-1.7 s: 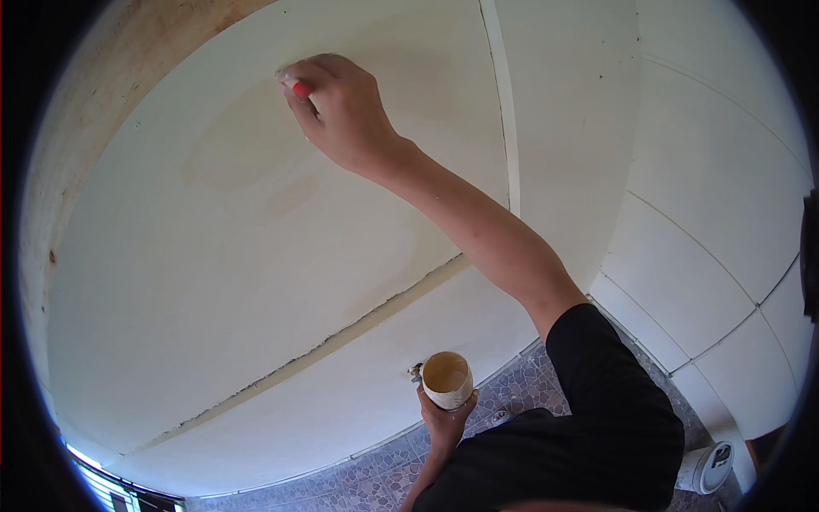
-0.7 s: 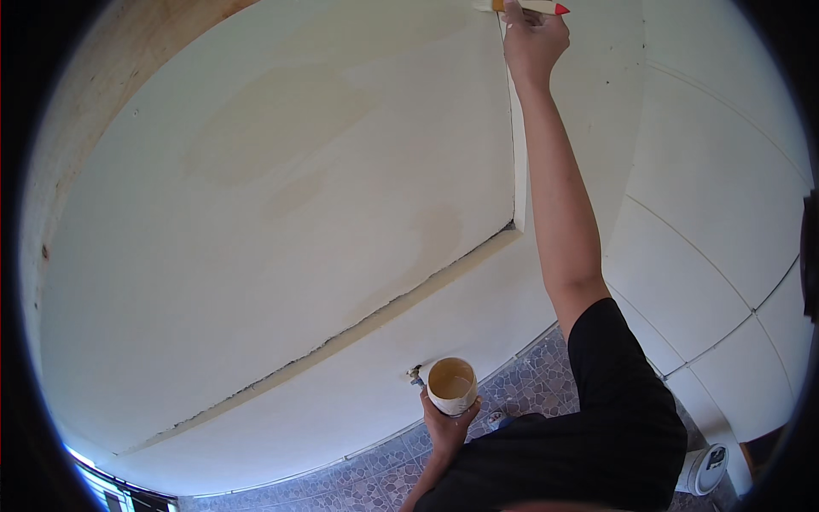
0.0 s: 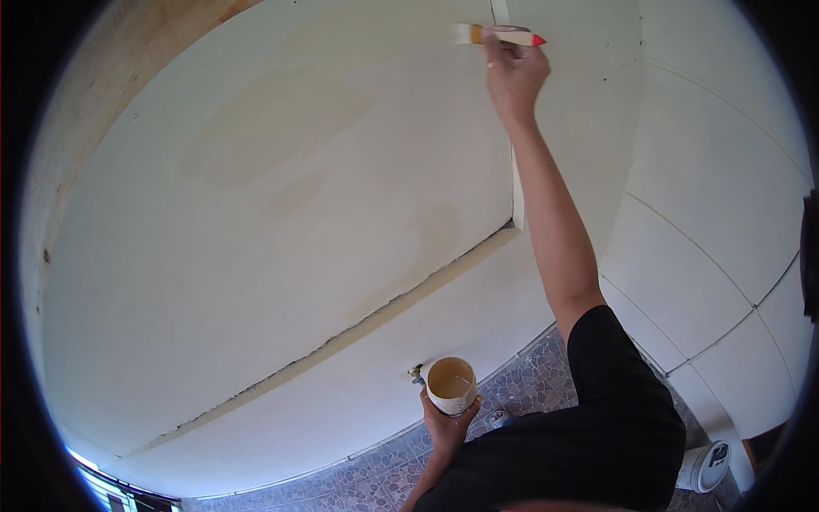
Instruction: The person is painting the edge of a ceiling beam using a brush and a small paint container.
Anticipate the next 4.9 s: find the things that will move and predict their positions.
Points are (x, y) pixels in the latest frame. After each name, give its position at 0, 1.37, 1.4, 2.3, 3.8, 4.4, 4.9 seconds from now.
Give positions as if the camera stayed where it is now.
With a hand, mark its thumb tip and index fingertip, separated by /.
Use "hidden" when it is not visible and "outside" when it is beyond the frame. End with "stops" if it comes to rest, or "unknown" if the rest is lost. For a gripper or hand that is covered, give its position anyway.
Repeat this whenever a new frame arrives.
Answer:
wooden paintbrush with red tip: (498, 36) (430, 99) (454, 91) (512, 47) (344, 190) (368, 262) (480, 278)
small white paint container: (450, 385) (461, 379) (461, 379) hidden hidden (423, 404) (417, 437)
right hand: (474, 31)/(478, 34) (399, 112)/(402, 109) (434, 96)/(435, 95) (495, 48)/(498, 44) (357, 185)/(346, 173) (376, 253)/(366, 244) (472, 276)/(474, 275)

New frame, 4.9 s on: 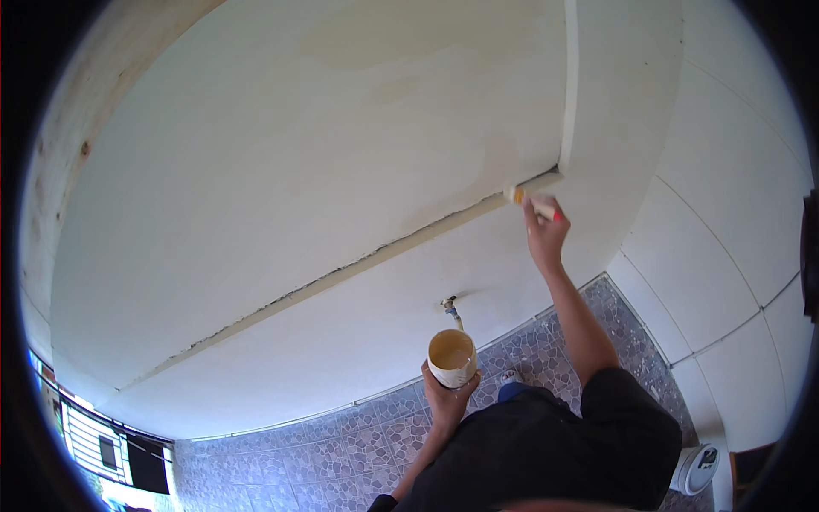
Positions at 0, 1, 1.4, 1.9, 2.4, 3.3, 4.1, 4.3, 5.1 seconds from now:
wooden paintbrush with red tip: (534, 205) (536, 321) (559, 331) (607, 314) (584, 448) (542, 490) (552, 483) stops
small white paint container: (452, 357) (496, 382) (515, 388) (538, 400) (522, 452) (513, 485) (525, 481) stops
left hand: (478, 371)/(437, 354) (529, 395)/(485, 375) (545, 400)/(508, 378) (561, 413)/(522, 392) (541, 458)/(495, 443) (527, 485)/(484, 481) (534, 481)/(497, 475) (536, 480)/(499, 472) (542, 478)/(499, 469)
right hand: (527, 201)/(528, 201) (530, 320)/(530, 319) (555, 327)/(554, 326) (606, 313)/(603, 309) (576, 457)/(580, 444) (538, 494)/(544, 489) (545, 490)/(554, 482) (543, 492)/(557, 482) (542, 499)/(546, 489)

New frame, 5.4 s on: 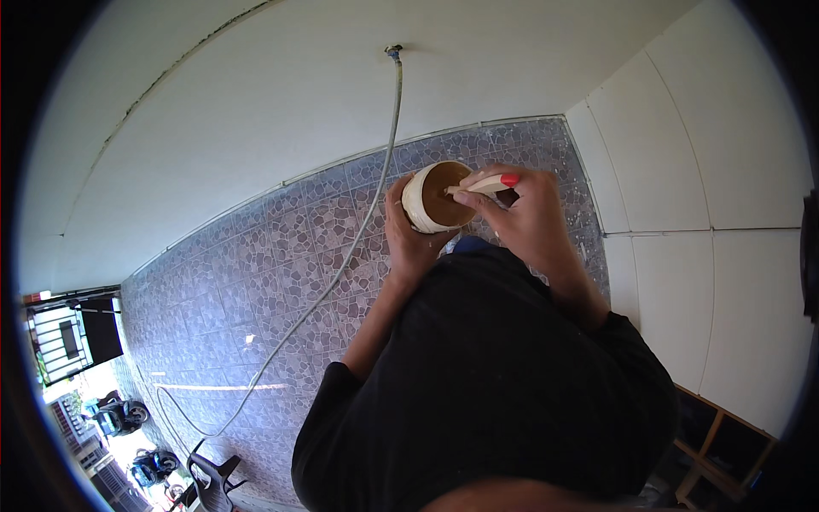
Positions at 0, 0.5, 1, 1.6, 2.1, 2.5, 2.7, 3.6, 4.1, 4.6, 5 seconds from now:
wooden paintbrush with red tip: (476, 187) (481, 187) (487, 197) (505, 152) (523, 74) (530, 42) (523, 41) (485, 34) outside hidden hidden
small white paint container: (439, 197) (442, 199) (443, 203) (449, 176) (471, 98) (488, 71) (482, 70) (441, 60) (461, 33) (462, 21) (455, 27)
left hand: (462, 222)/(415, 178) (463, 228)/(419, 181) (461, 233)/(418, 183) (460, 207)/(423, 157) (492, 126)/(456, 87) (507, 94)/(472, 59) (499, 93)/(465, 57) (460, 78)/(426, 49) (483, 51)/(449, 24) (487, 41)/(453, 14) (481, 45)/(444, 21)
right hand: (460, 198)/(465, 187) (465, 199)/(471, 189) (468, 204)/(476, 196) (492, 156)/(498, 153) (513, 74)/(515, 77) (520, 40)/(524, 43) (513, 39)/(517, 43) (495, 25)/(488, 30) outside unknown

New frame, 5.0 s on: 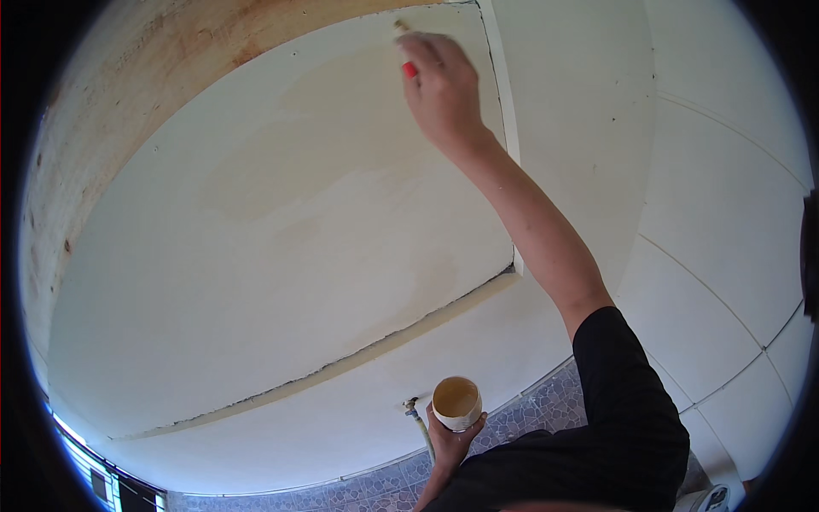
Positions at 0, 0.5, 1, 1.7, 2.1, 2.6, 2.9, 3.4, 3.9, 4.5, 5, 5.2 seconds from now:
wooden paintbrush with red tip: (406, 46) (387, 52) (385, 82) (472, 44) (472, 43) (428, 22) (400, 17) (489, 22) (506, 31) (471, 69) (426, 52) (341, 153)
right hand: (416, 56)/(410, 44) (400, 66)/(389, 50) (400, 91)/(389, 76) (464, 65)/(458, 49) (461, 62)/(455, 48) (424, 20)/(423, 20) (404, 10)/(410, 8) (490, 28)/(486, 23) (502, 43)/(498, 37) (474, 79)/(469, 74) (423, 75)/(414, 66) (364, 134)/(351, 136)

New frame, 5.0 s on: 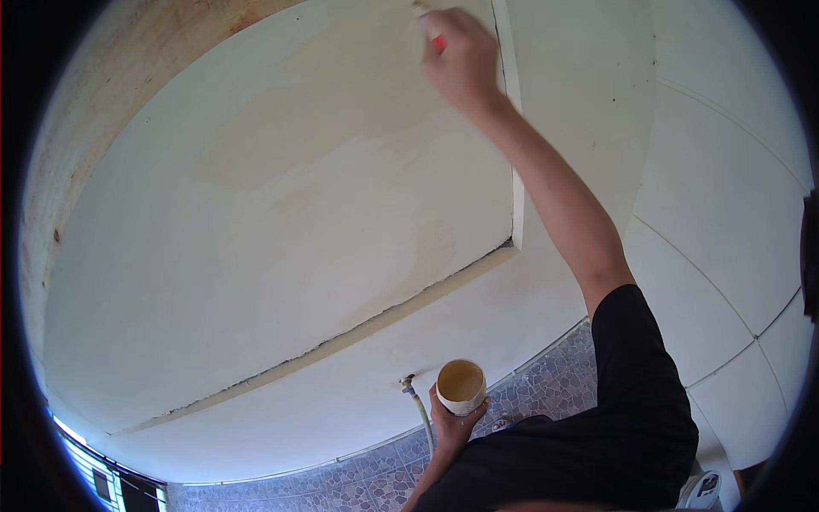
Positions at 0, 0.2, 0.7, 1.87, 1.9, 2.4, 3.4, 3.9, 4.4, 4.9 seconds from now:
wooden paintbrush with red tip: (427, 23) (339, 121) (230, 118) (425, 4) (399, 6) (351, 58) (515, 127) (477, 184) (365, 232) (388, 211)
small white paint container: (461, 387) (455, 389) (455, 393) (440, 406) (442, 407) (432, 414) (450, 401) (442, 410) (435, 416) (421, 421)
left hand: (488, 399)/(447, 378) (483, 402)/(442, 381) (483, 406)/(441, 384) (467, 419)/(426, 400) (468, 419)/(426, 400) (461, 425)/(418, 406) (479, 413)/(439, 392) (473, 420)/(430, 403) (465, 426)/(421, 410) (453, 427)/(408, 415)
right hand: (424, 45)/(415, 36) (363, 103)/(350, 103) (248, 121)/(239, 121) (408, 7)/(405, 6) (382, 17)/(377, 13) (342, 59)/(347, 57) (505, 144)/(499, 135) (473, 189)/(471, 183) (370, 234)/(367, 228) (385, 217)/(376, 207)

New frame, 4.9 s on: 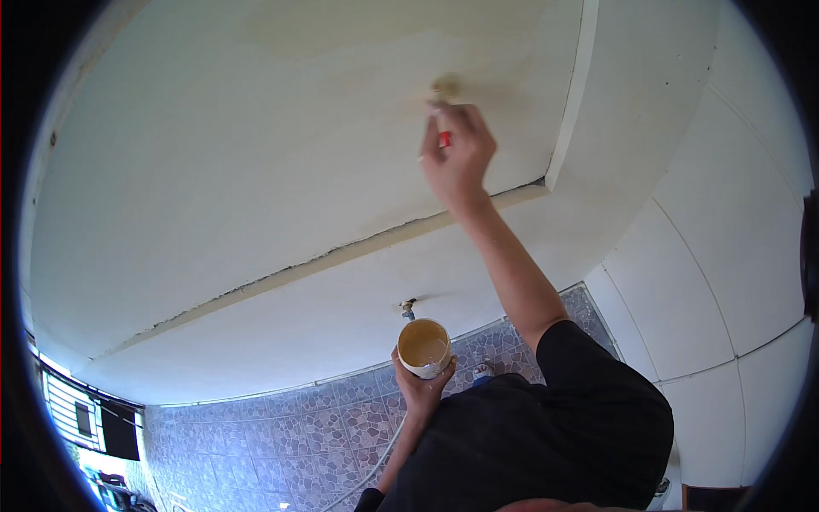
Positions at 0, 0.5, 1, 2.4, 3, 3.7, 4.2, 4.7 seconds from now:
wooden paintbrush with red tip: (443, 113) (565, 90) (500, 103) (539, 146) (546, 129) (539, 367) (525, 403) (454, 452)
small white paint container: (424, 348) (428, 347) (428, 347) (392, 390) (403, 397) (470, 424) (480, 462) outside
left hand: (455, 359)/(410, 340) (459, 358)/(415, 337) (458, 358)/(415, 337) (420, 402)/(378, 380) (436, 411)/(394, 387) (500, 434)/(471, 417) (512, 467)/(482, 455) outside/(406, 510)
right hand: (437, 119)/(431, 106) (554, 84)/(553, 78) (497, 99)/(496, 93) (525, 141)/(523, 133) (524, 124)/(520, 116) (538, 366)/(534, 363) (527, 393)/(527, 397) (456, 447)/(457, 446)

